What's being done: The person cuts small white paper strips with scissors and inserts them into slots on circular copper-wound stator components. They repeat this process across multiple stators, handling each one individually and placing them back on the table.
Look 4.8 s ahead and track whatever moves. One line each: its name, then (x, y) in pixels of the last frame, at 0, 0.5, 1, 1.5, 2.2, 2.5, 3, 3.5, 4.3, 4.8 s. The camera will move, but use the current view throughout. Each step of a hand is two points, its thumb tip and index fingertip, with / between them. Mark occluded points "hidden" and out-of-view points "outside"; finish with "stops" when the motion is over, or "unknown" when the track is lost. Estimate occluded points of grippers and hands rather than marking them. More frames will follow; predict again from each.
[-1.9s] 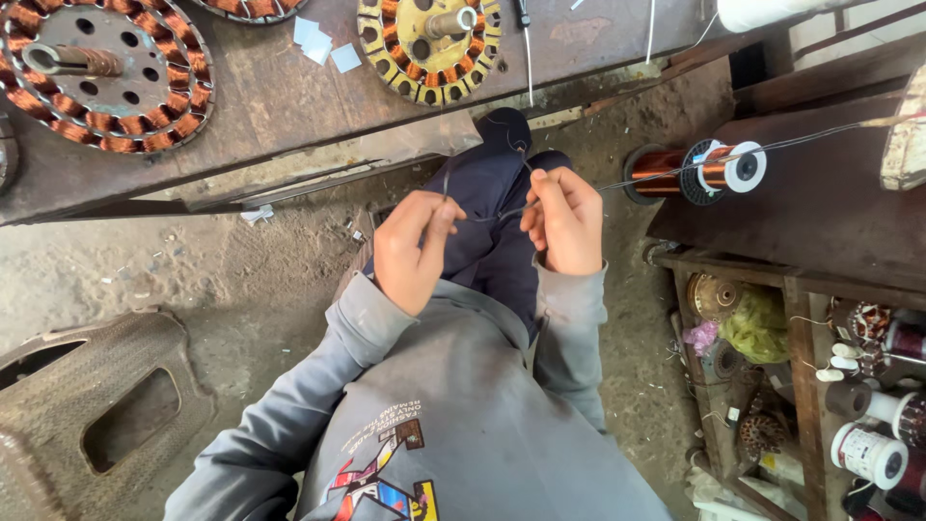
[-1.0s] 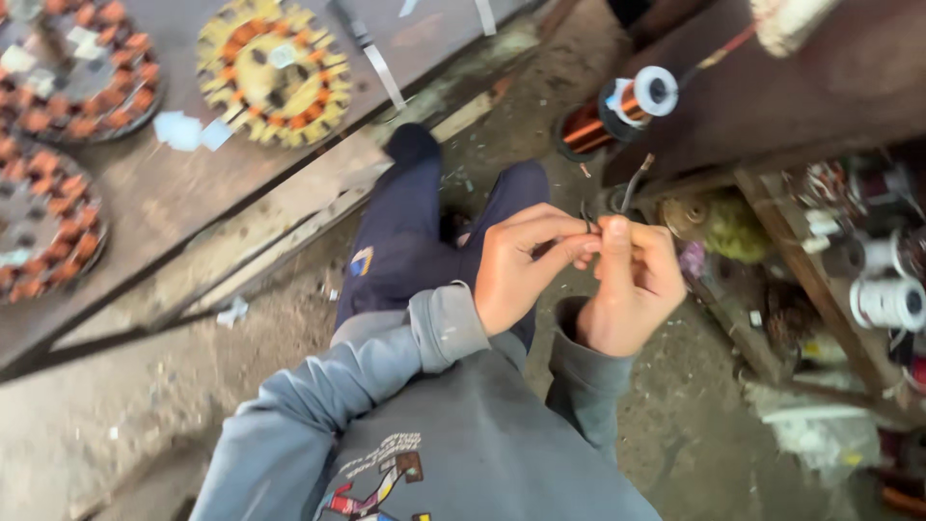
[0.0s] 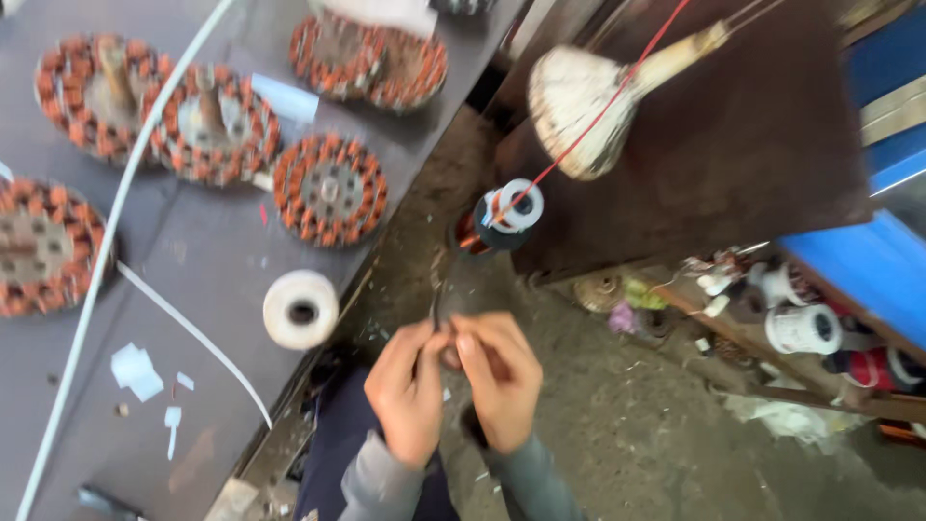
dark wire strands: (438, 314) outside outside outside outside outside outside hidden hidden hidden
left hand: (436, 332)/(440, 323) (401, 56)/(410, 67) outside outside outside (288, 180)/(228, 93) outside outside outside outside
right hand: (468, 339)/(461, 323) (581, 121)/(584, 105) unknown

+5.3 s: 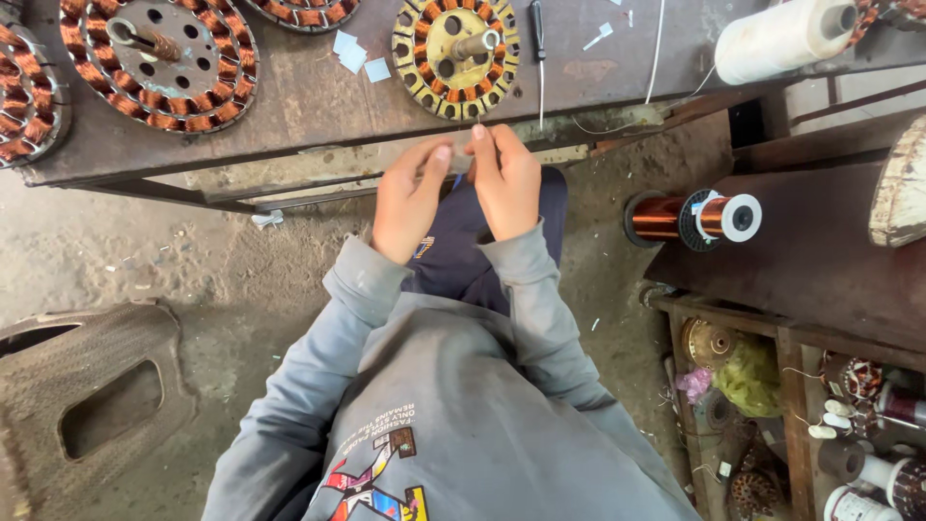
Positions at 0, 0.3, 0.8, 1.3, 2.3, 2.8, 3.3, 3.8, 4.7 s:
yellow partly wound stator: (456, 51) (456, 51) (456, 51) (456, 51) (442, 54) (430, 39) (438, 60) (436, 32) (425, 46)
left hand: (442, 153)/(450, 141) (473, 130)/(500, 127) (492, 167)/(506, 166) (492, 189)/(504, 191) (404, 50)/outside (401, 48)/outside (403, 56)/(389, 3) (401, 49)/outside (392, 50)/outside
right hand: (478, 130)/(471, 154) (493, 164)/(482, 185) (539, 196)/(531, 190) (524, 173)/(503, 173) (434, 5)/(450, 10) (460, 100)/(465, 98) (434, 39)/(456, 33) (431, 84)/(431, 55) (467, 56)/(474, 45)

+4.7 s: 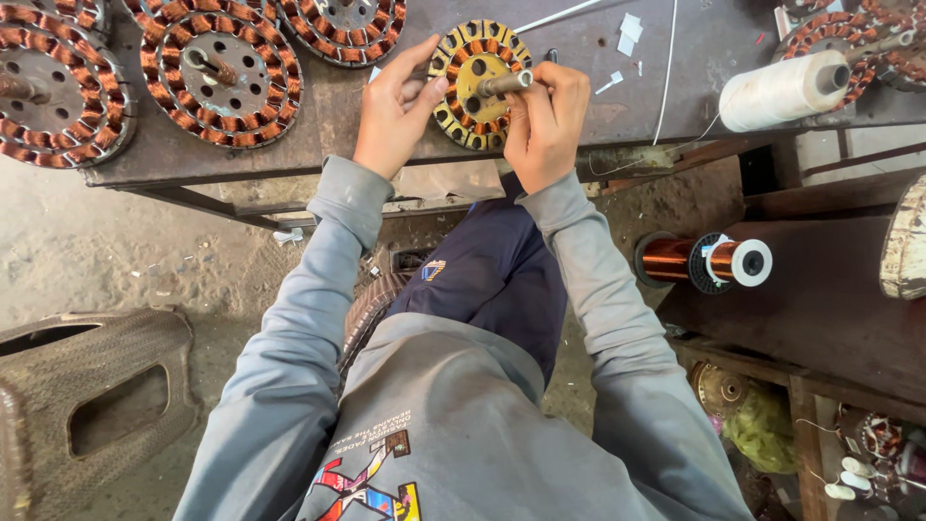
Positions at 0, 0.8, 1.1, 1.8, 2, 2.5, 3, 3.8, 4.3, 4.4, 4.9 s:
yellow partly wound stator: (480, 84) (484, 85) (497, 105) (522, 87) (516, 75) (507, 42) stops
left hand: (444, 86)/(437, 39) (437, 84)/(435, 39) (435, 77)/(441, 42) (401, 69)/(416, 77) (384, 65)/(395, 71) (427, 96)/(408, 68) (411, 86)/(410, 71) unknown
right hand: (512, 95)/(520, 86) (494, 99)/(494, 61) (528, 18)/(526, 21) (490, 31)/(479, 31) (490, 28)/(479, 40) outside (545, 286)/(540, 286) (603, 249)/(637, 236) (625, 235)/(627, 241) (625, 231)/(629, 236) (608, 238)/(609, 245)

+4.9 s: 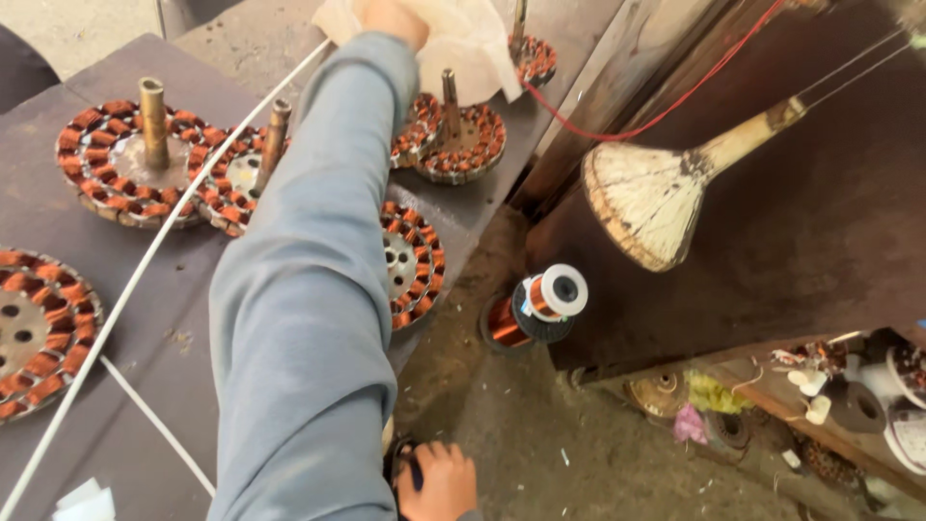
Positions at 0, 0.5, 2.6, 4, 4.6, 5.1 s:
small white paper strip: hidden hidden (225, 311) outside outside outside
left hand: (418, 32)/(408, 35) (420, 31)/(409, 33) (186, 340)/(195, 328) outside outside outside
right hand: (405, 469)/(416, 465) (389, 469)/(403, 459) (420, 418)/(436, 403) outside outside outside/(120, 511)

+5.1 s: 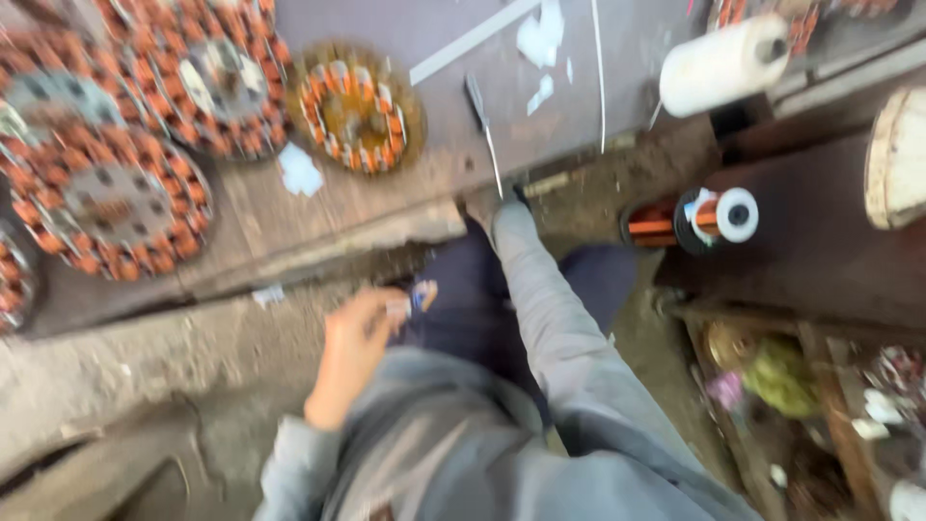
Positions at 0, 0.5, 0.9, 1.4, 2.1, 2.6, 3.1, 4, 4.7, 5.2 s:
small white paper strip: (398, 307) (367, 295) (451, 282) (578, 238) (661, 247) (642, 272) (623, 287) (484, 259) (530, 302) (463, 300)
large metal scissors: hidden hidden hidden (597, 333) (605, 292) (587, 307) (584, 304) (502, 354) (484, 357) (484, 357)
left hand: (395, 317)/(400, 300) (372, 296)/(372, 283) (455, 284)/(462, 270) (578, 243)/(587, 223) (657, 263)/(673, 220) (633, 288)/(650, 251) (618, 304)/(631, 268) (474, 269)/(477, 250) (517, 308)/(515, 304) (463, 289)/(451, 284)
right hand: (450, 116)/(456, 116) (547, 78)/(549, 89) (564, 123)/(557, 139) (603, 375)/(554, 364) (545, 343)/(572, 287) (544, 342)/(571, 298) (532, 349)/(553, 322) (538, 394)/(535, 368) (541, 303)/(542, 291) (465, 314)/(472, 294)

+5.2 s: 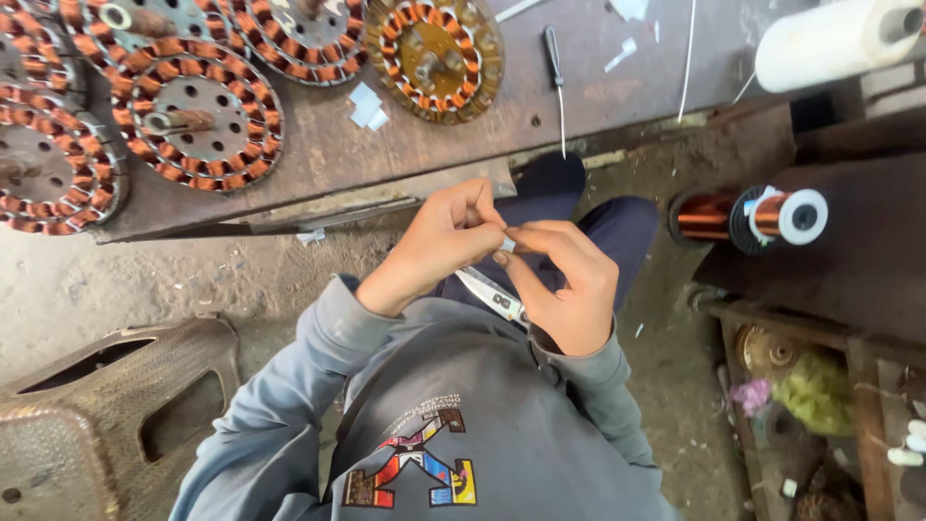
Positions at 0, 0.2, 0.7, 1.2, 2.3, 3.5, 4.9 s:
yellow partly wound stator: (434, 55) (434, 55) (502, 57) (507, 90) (505, 96) (518, 129) (514, 85)
small white paper strip: (506, 243) (520, 217) (538, 169) (517, 93) (512, 100) (546, 114) hidden
black-handled screwdriver: (558, 84) (558, 84) (558, 84) (558, 84) (558, 84) (558, 84) (493, 209)
left hand: (507, 233)/(495, 227) (434, 113)/(422, 61) (491, 37)/outside (497, 116)/(492, 67) (502, 121)/(493, 68) (517, 152)/(518, 104) (514, 100)/(489, 54)
right hand: (507, 256)/(518, 236) (518, 234)/(527, 213) (538, 182)/(545, 172) (517, 99)/(531, 86) (528, 113)/(545, 60) (533, 144)/(556, 111) (516, 258)/(513, 257)

